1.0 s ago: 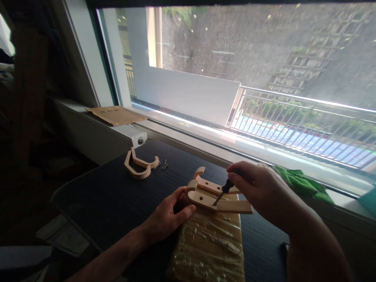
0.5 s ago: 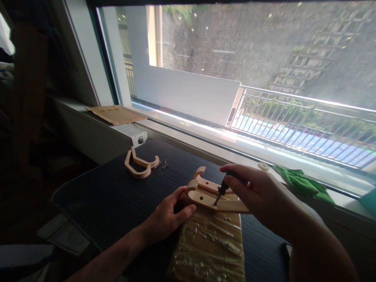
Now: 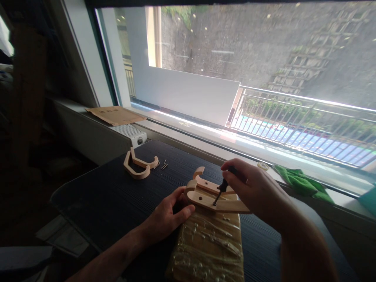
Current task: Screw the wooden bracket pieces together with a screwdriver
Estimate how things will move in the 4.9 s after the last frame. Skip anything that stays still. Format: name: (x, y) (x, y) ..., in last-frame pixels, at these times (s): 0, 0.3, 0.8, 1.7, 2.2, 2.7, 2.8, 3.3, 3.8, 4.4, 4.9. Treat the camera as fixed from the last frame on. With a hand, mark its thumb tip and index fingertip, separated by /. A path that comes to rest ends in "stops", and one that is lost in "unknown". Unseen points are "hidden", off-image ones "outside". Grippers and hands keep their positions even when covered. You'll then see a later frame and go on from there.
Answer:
right hand: (226, 175)/(224, 176) (223, 172)/(227, 179) (223, 172)/(221, 181) (225, 172)/(228, 178) (234, 180)/(231, 182) (223, 178)/(226, 183) (223, 175)/(227, 183) (228, 177)/(226, 178) (228, 170)/(233, 180) (226, 169)/(230, 176) (223, 172)/(227, 180)

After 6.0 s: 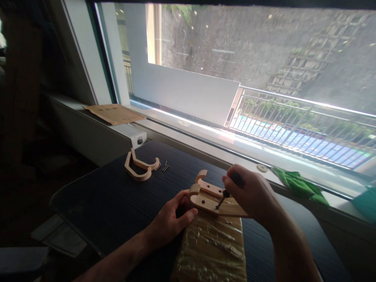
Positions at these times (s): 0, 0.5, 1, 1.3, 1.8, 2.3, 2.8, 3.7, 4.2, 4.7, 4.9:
black-handled screwdriver: (227, 193) (221, 195) (224, 192) (221, 192) (222, 197) (229, 215) (230, 211) stops
wooden hook bracket: (213, 205) (210, 204) (210, 204) (209, 204) (209, 210) (209, 222) stops
left hand: (197, 210)/(199, 199) (195, 208)/(197, 193) (193, 210)/(194, 192) (194, 210)/(199, 197) (191, 220)/(200, 204) (193, 224)/(199, 215) (194, 223)/(200, 211) (195, 221)/(201, 210) stops
right hand: (224, 178)/(229, 185) (229, 196)/(223, 202) (228, 191)/(226, 195) (228, 190)/(228, 198) (231, 197)/(227, 204) (232, 210)/(234, 222) (235, 214)/(232, 215) (234, 208)/(236, 221) (233, 208)/(228, 216) (242, 213)/(237, 217) (237, 209)/(235, 217)

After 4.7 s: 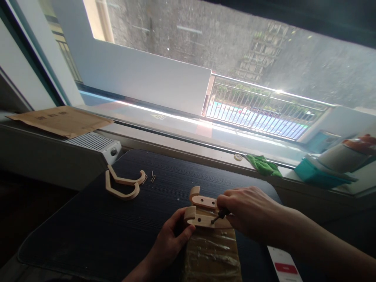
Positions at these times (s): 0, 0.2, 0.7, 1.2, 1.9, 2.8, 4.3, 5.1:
right hand: (230, 213)/(227, 216) (226, 211)/(225, 217) (225, 210)/(227, 217) (225, 208)/(225, 210) (231, 209)/(228, 212) (228, 208)/(226, 216) (224, 206)/(229, 211) (223, 204)/(228, 211)

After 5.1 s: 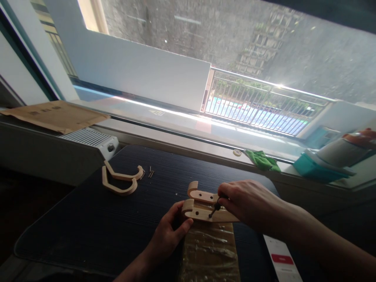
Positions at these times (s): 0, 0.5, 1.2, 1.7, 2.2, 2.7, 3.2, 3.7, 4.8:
right hand: (220, 198)/(226, 205) (224, 203)/(223, 212) (222, 201)/(221, 209) (226, 202)/(222, 209) (218, 199)/(224, 206) (220, 202)/(225, 211) (222, 206)/(221, 214) (223, 207)/(225, 211) (219, 207)/(220, 215)

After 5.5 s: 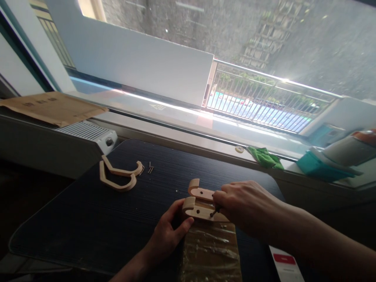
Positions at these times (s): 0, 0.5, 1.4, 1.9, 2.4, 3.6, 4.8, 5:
right hand: (224, 205)/(222, 212) (232, 209)/(229, 210) (228, 209)/(222, 214) (225, 202)/(233, 209) (227, 204)/(222, 212) (221, 208)/(222, 214) (223, 197)/(227, 202) (224, 200)/(231, 206)

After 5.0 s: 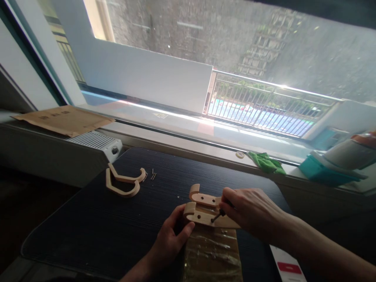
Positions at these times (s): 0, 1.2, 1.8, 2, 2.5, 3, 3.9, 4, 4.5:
right hand: (223, 203)/(229, 209) (220, 208)/(220, 215) (233, 212)/(232, 217) (223, 212)/(220, 218) (224, 211)/(228, 215) (222, 205)/(226, 212) (222, 200)/(231, 207) (223, 205)/(231, 210) (221, 211)/(224, 214)

